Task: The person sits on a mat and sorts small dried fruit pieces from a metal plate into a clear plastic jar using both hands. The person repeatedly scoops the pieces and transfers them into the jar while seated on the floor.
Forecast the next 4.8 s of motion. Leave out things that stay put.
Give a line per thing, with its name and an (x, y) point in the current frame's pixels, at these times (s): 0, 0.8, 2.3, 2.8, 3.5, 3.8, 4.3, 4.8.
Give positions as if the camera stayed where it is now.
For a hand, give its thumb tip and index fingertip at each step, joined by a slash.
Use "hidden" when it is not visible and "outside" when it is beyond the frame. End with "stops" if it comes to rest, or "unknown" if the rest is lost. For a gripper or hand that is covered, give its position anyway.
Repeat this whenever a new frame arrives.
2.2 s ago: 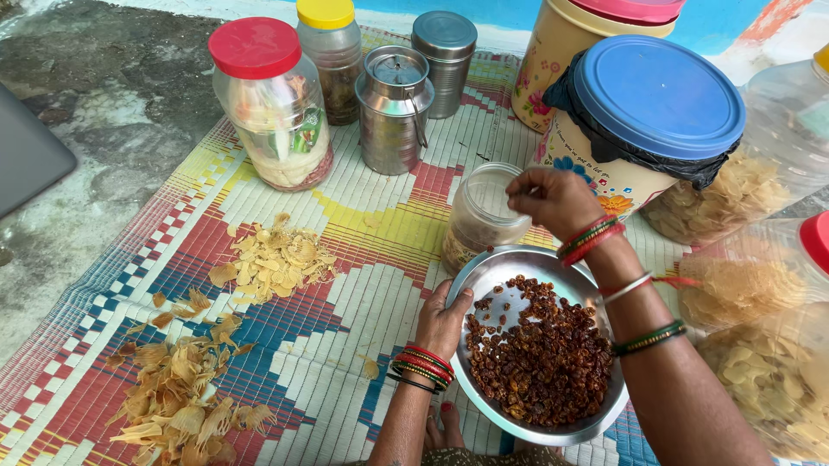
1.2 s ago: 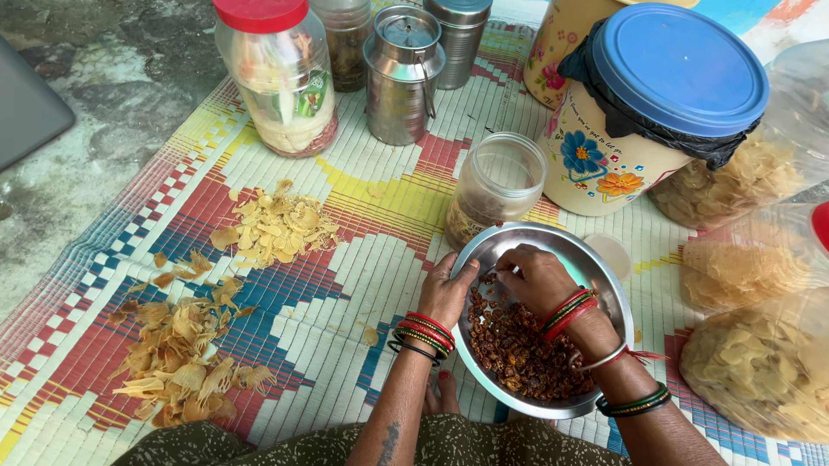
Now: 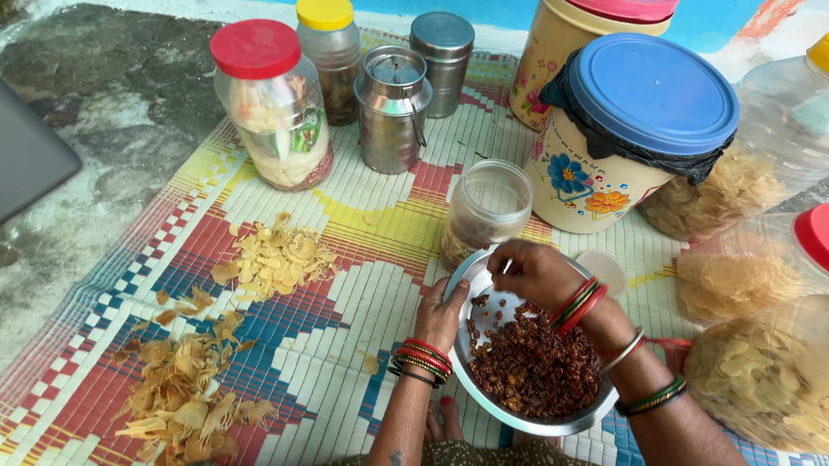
right hand: (496, 283)/(493, 270) (502, 290)/(495, 275) (492, 330)/(484, 319) (518, 229)/(514, 222) (486, 322)/(480, 305) (486, 329)/(481, 312) (486, 329)/(483, 315) (505, 280)/(500, 271)

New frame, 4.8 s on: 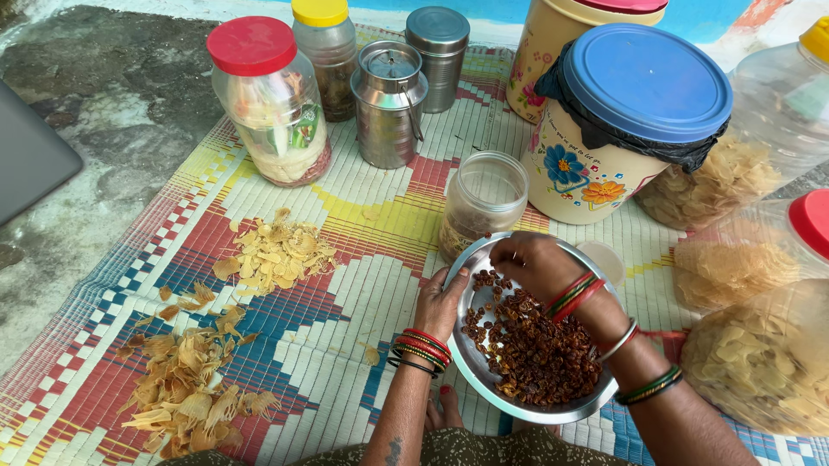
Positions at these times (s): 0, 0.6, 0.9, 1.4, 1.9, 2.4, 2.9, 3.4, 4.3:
right hand: (498, 268)/(494, 259) (508, 209)/(502, 205) (497, 284)/(486, 275) (500, 288)/(488, 283) (477, 345)/(465, 309) (472, 343)/(458, 321) (477, 335)/(468, 326) (512, 189)/(507, 179) (499, 293)/(505, 290)

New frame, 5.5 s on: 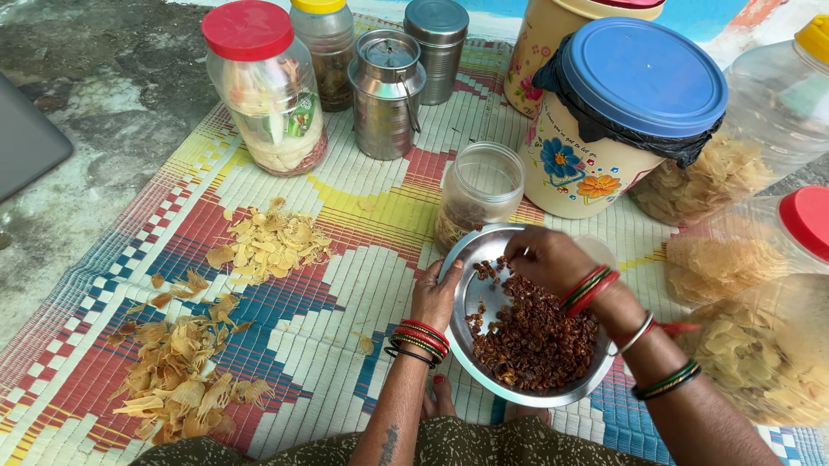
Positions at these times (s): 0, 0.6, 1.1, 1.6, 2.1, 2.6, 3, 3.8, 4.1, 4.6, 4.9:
right hand: (515, 261)/(509, 253) (513, 268)/(508, 261) (499, 302)/(495, 297) (498, 305)/(495, 297) (515, 177)/(516, 171) (493, 285)/(489, 281) (486, 307)/(487, 302) (501, 303)/(493, 283) (481, 334)/(466, 302) (508, 267)/(500, 257) (512, 161)/(505, 147)

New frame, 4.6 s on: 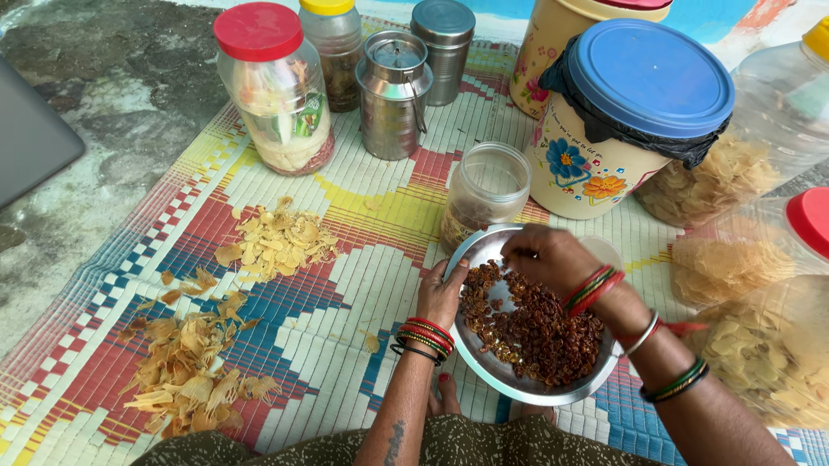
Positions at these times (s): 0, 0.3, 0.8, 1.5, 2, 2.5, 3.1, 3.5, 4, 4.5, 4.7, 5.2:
round steel plate of dried fruit: (531, 315) (534, 313) (533, 313) (544, 317) (552, 312) (520, 320) stops
left hand: (465, 262)/(467, 263) (465, 262)/(466, 262) (464, 264)/(468, 265) (469, 264)/(468, 264) (591, 339)/(562, 287) (524, 317)/(521, 312) (518, 295)/(518, 291) (523, 164)/(524, 160) (533, 193)/(529, 196) (510, 262)/(511, 256) (513, 259)/(513, 254) (506, 279)/(507, 259)
right hand: (512, 264)/(505, 254) (517, 158)/(510, 145) (531, 260)/(525, 254) (583, 269)/(578, 266) (591, 270)/(584, 265) (557, 284)/(557, 280) (562, 266)/(574, 250) (544, 261)/(551, 245) (543, 276)/(543, 270) (553, 266)/(548, 262) (541, 266)/(540, 259) (523, 233)/(517, 228)

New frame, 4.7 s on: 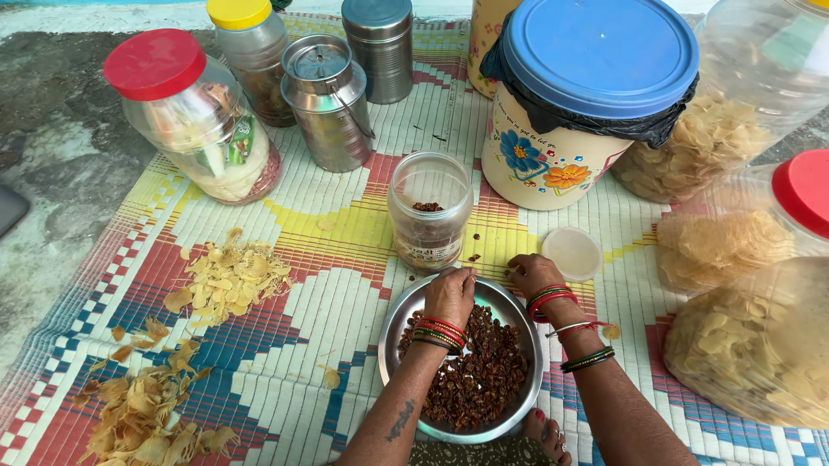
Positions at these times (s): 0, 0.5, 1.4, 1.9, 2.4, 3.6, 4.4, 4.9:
left hand: (473, 277)/(473, 271) (469, 298)/(469, 275) (482, 314)/(475, 275) (480, 333)/(473, 291) (482, 291)/(469, 258) (425, 327)/(413, 294) (432, 317)/(426, 287) (428, 317)/(423, 288)
right hand: (514, 274)/(513, 266) (492, 239)/(486, 233) (499, 190)/(497, 181) (513, 257)/(510, 256) (520, 289)/(518, 283) (488, 291)/(491, 283) (503, 311)/(508, 306) (481, 348)/(472, 311)

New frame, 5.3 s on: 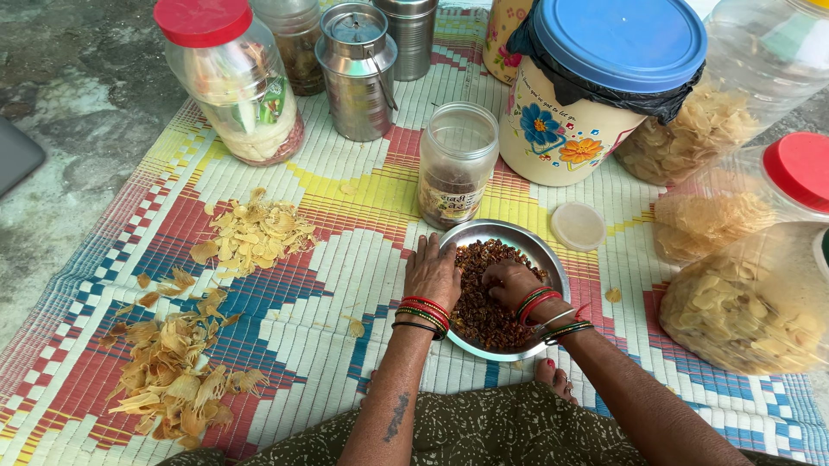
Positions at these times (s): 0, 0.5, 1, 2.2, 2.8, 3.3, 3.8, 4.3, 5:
left hand: (457, 271)/(451, 243) (466, 261)/(458, 230) (461, 256)/(453, 225) (448, 261)/(442, 236) (449, 260)/(445, 235) (458, 258)/(454, 230) (456, 253)/(450, 226) (452, 252)/(447, 227) (450, 255)/(444, 230)
right hand: (493, 292)/(487, 282) (501, 191)/(497, 182) (502, 160)/(499, 156) (449, 287)/(450, 266) (448, 293)/(449, 275) (476, 243)/(476, 234) (486, 126)/(485, 117) (470, 255)/(469, 248) (448, 279)/(448, 261)

